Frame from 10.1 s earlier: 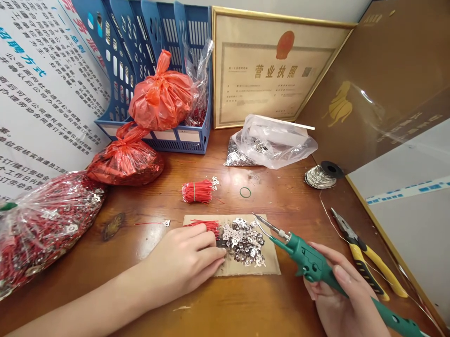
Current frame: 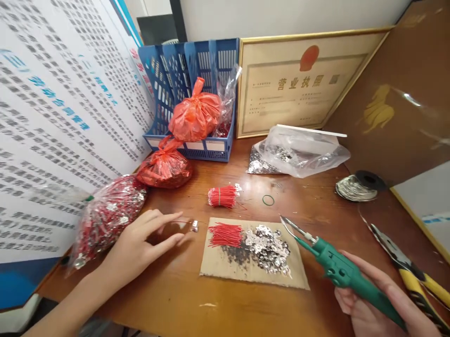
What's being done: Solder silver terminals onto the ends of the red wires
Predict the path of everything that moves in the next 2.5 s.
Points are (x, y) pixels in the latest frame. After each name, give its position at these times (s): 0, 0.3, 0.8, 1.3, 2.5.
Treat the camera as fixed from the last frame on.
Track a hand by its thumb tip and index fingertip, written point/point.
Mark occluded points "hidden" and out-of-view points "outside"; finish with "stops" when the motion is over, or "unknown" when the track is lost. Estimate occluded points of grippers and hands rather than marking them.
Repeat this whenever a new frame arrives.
small silver terminal: hidden hidden (257, 251) (241, 258) (240, 260)
left hand: (180, 234)/(185, 218) (235, 253)/(236, 258) (257, 246)/(256, 249) (235, 258)/(241, 256) (224, 230)/(228, 232)

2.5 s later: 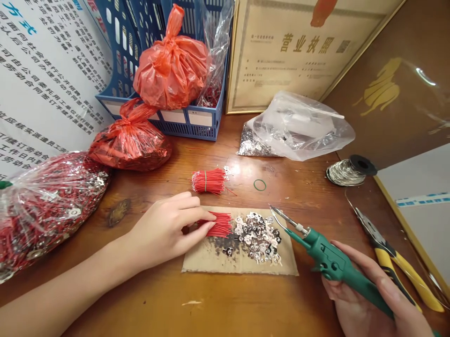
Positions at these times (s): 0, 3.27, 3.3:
green soldering iron: (336, 264) (305, 302) (305, 302)
left hand: (210, 221)/(215, 223) (207, 252)/(204, 263) (207, 252)/(204, 263)
right hand: (373, 270)/(336, 247) (314, 296)/(296, 275) (314, 296)/(295, 275)

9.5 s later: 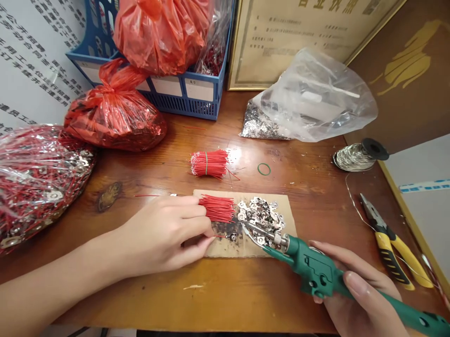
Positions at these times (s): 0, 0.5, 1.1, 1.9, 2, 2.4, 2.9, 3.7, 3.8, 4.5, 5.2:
green soldering iron: (322, 273) (333, 261) (337, 260) (323, 252) (326, 253) (332, 256) (325, 251) (350, 246) (351, 243) (348, 244) (343, 244)
short red wire: (214, 237) (215, 236) (215, 238) (154, 220) (143, 216) hidden hidden hidden hidden hidden hidden
small silver terminal: (233, 237) (233, 236) (235, 236) (180, 209) (171, 204) hidden hidden hidden hidden hidden hidden
small silver terminal: hidden hidden hidden hidden hidden hidden hidden hidden hidden (265, 248) (233, 235)
left hand: (212, 232)/(208, 241) (212, 231)/(209, 242) (213, 235)/(212, 239) (166, 242)/(177, 241) (138, 224)/(150, 217) (139, 213)/(149, 202) (145, 207)/(152, 198) (167, 207)/(165, 201) (201, 230)/(193, 234) (273, 250)/(262, 245) (229, 234)/(226, 243)
right hand: (339, 266)/(316, 246) (366, 259)/(326, 235) (366, 259)/(328, 230) (349, 253)/(316, 230) (349, 253)/(316, 230) (361, 258)/(323, 233) (350, 253)/(318, 230) (386, 246)/(338, 227) (388, 243)/(342, 226) (388, 246)/(337, 224) (385, 249)/(335, 226)

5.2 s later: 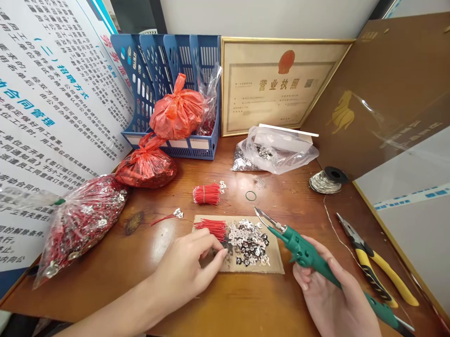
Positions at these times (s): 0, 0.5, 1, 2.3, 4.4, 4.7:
green soldering iron: (307, 255) (306, 254) (308, 256) (306, 254) hidden (281, 294)
small silver terminal: (226, 253) (223, 252) (241, 259) (223, 253) stops
short red wire: hidden hidden hidden (211, 228) (207, 253) (208, 254)
left hand: (220, 249)/(219, 258) (218, 250)/(215, 253) (239, 274)/(245, 260) (209, 227)/(213, 230) (203, 249)/(201, 259) (203, 249)/(201, 259)

